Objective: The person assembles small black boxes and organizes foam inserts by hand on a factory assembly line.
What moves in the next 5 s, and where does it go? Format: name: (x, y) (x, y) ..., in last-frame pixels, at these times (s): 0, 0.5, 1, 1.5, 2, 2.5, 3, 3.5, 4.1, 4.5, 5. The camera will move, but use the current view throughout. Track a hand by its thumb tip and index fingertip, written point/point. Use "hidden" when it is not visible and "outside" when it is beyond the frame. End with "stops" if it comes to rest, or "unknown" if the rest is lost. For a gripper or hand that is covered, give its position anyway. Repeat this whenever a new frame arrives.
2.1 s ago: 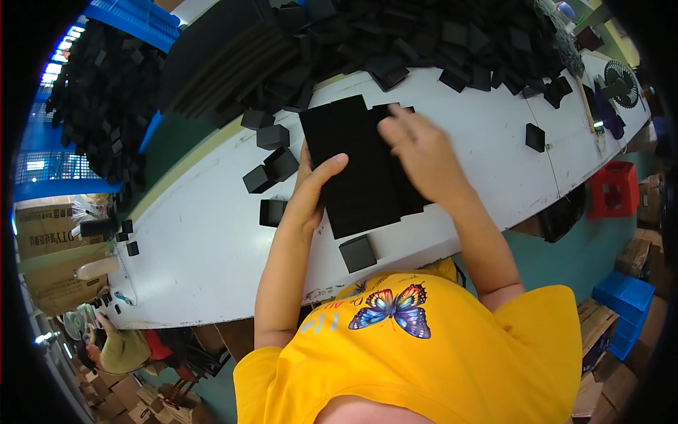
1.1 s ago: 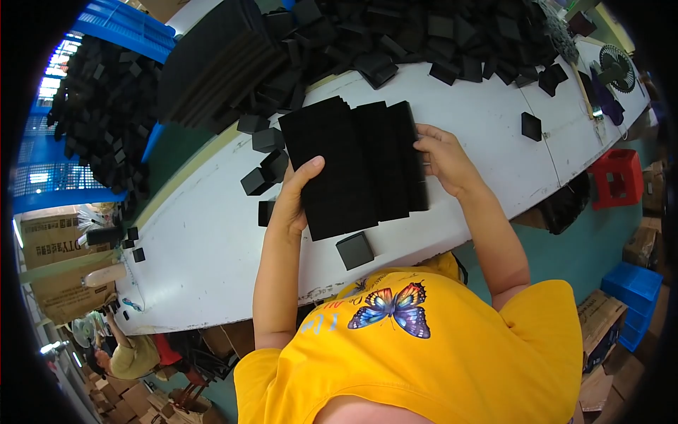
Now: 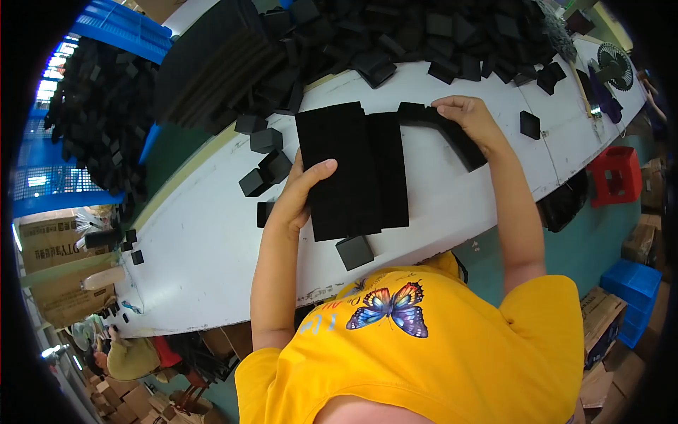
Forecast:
stack of black foam sheets: (343, 172) (346, 171) (345, 176) (338, 184) (315, 183) (332, 162) (336, 170) stops
single black foam strip: (447, 127) (426, 151) hidden hidden hidden hidden hidden hidden hidden hidden hidden
bundle of black foam strips: hidden hidden hidden (396, 164) (449, 142) (436, 97) (467, 111) (454, 145) (360, 80) (277, 58) (283, 54)
left hand: (333, 164)/(323, 143) (337, 163)/(323, 144) (329, 169)/(323, 149) (334, 206)/(321, 158) (294, 183)/(314, 168) (314, 148)/(292, 136) (401, 177)/(335, 57) (450, 197)/(441, 92) (424, 120)/(395, 76) (313, 66)/(306, 50) (318, 52)/(311, 39)
right hand: (438, 110)/(434, 106) (433, 135)/(428, 123) (390, 149)/(406, 126) (373, 165)/(381, 116) (473, 123)/(419, 110) (441, 134)/(450, 69) (436, 171)/(471, 75) (426, 184)/(451, 110) (398, 158)/(420, 61) (379, 152)/(373, 37) (372, 91)/(386, 31)

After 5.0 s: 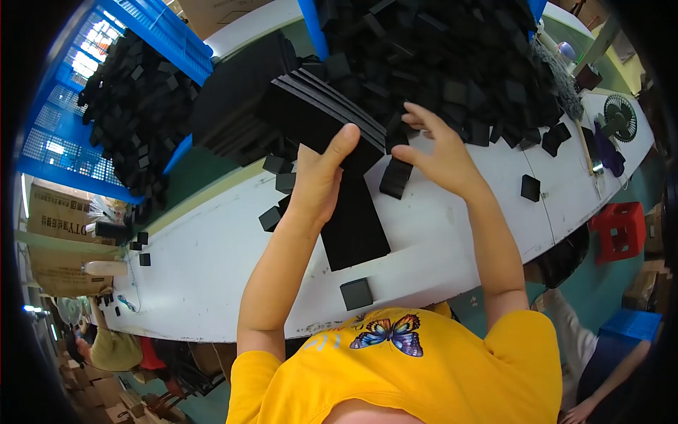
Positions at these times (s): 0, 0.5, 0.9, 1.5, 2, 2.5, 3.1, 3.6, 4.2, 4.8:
stack of black foam sheets: (354, 223) (354, 223) (354, 223) (354, 223) (354, 223) (354, 223) (346, 211) (347, 212) (340, 221) (329, 224)
bundle of black foam strips: (321, 119) (352, 132) (332, 129) (359, 131) (363, 128) (413, 141) hidden hidden hidden hidden
left hand: (350, 125)/(345, 106) (349, 123)/(345, 98) (330, 123)/(335, 107) (394, 140)/(358, 102) (353, 101)/(366, 92) (410, 156)/(408, 101) (321, 201)/(308, 197) (332, 199)/(333, 193) (331, 214)/(301, 180) (316, 208)/(292, 165)
right hand: (390, 158)/(407, 101) (377, 185)/(381, 100) (432, 190)/(431, 137) (371, 174)/(386, 96) (402, 187)/(401, 110) (423, 172)/(424, 114) (361, 196)/(378, 173) (351, 195)/(373, 178) (338, 205)/(354, 164) (325, 200)/(333, 153)

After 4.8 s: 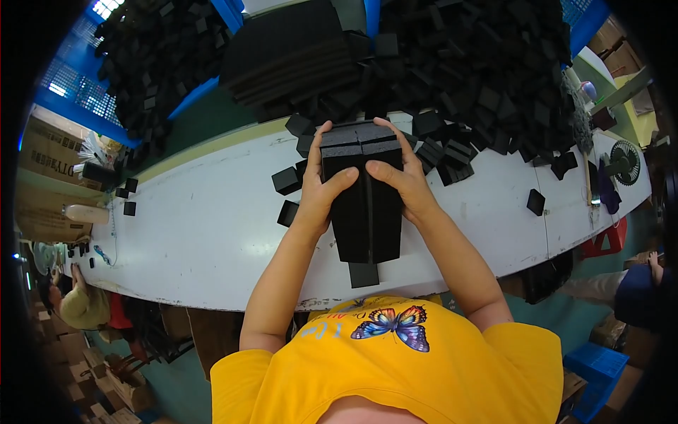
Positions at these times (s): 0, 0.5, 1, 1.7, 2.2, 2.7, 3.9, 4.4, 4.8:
stack of black foam sheets: (363, 191) (314, 186) (246, 140) (317, 104) (309, 90) (307, 92) (378, 93) (327, 96) (347, 98)
bundle of black foam strips: hidden (410, 178) (368, 191) stops
left hand: (357, 171)/(330, 125) (289, 150)/(316, 145) (169, 127)/(225, 86) (283, 115)/(316, 69) (292, 88)/(314, 79) (273, 82)/(306, 74) (324, 82)/(348, 73) (281, 77)/(312, 63) (313, 93)/(310, 69)
right hand: (367, 165)/(376, 122) (416, 135)/(399, 126) (331, 188)/(350, 127) (349, 188)/(387, 88) (372, 185)/(366, 110) (408, 161)/(415, 106) (393, 162)/(408, 101) (404, 178)/(409, 109) (405, 138)/(425, 75)

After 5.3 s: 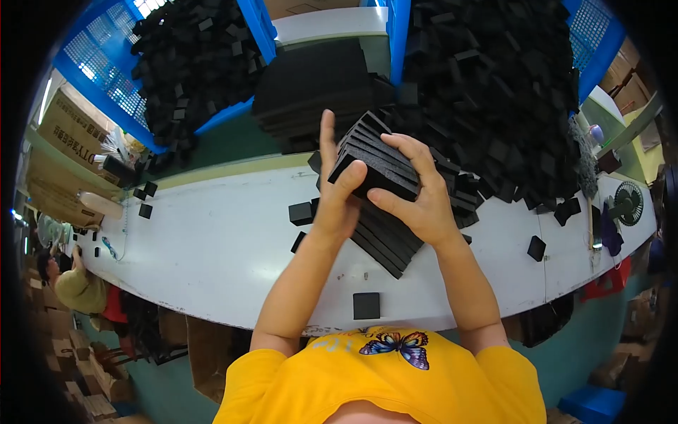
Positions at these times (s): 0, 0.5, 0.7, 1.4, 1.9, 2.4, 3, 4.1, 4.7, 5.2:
stack of black foam sheets: (369, 161) (348, 150) (386, 144) hidden hidden hidden hidden hidden hidden hidden
bundle of black foam strips: (383, 238) (383, 238) (383, 238) (383, 238) (369, 226) (321, 199) (295, 182) (319, 168) (369, 196) hidden
left hand: (361, 163)/(331, 115) (336, 132)/(346, 125) (404, 155)/(388, 120) (352, 255)/(338, 238) (350, 244)/(351, 220) (313, 204)/(331, 181) (279, 192)/(302, 164) (345, 202)/(286, 132) (375, 222)/(346, 135) (399, 206)/(388, 140)
right hand: (369, 201)/(387, 139) (421, 178)/(427, 135) (417, 167)/(424, 123) (393, 274)/(420, 232) (387, 275)/(412, 219) (364, 271)/(368, 220) (380, 212)/(373, 173) (394, 179)/(394, 137) (364, 200)/(348, 168) (413, 175)/(414, 128)

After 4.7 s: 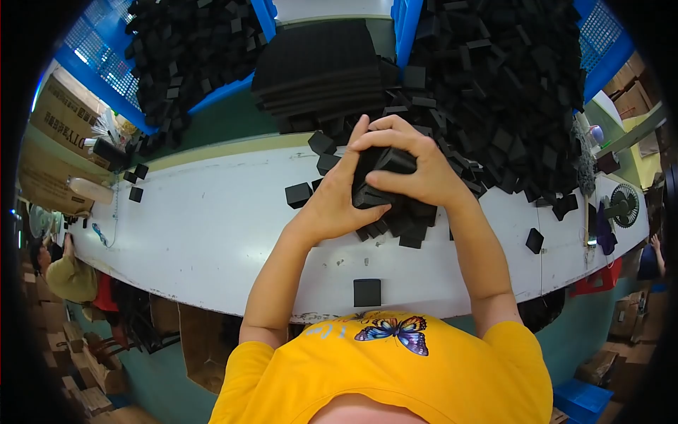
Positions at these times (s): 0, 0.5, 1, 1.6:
left hand: (384, 206)/(358, 114) (405, 191)/(398, 122) (421, 230)/(425, 156) (239, 360)/(223, 357)
right hand: (375, 183)/(359, 148) (420, 160)/(424, 112) (444, 163)/(441, 128) (342, 327)/(319, 326)

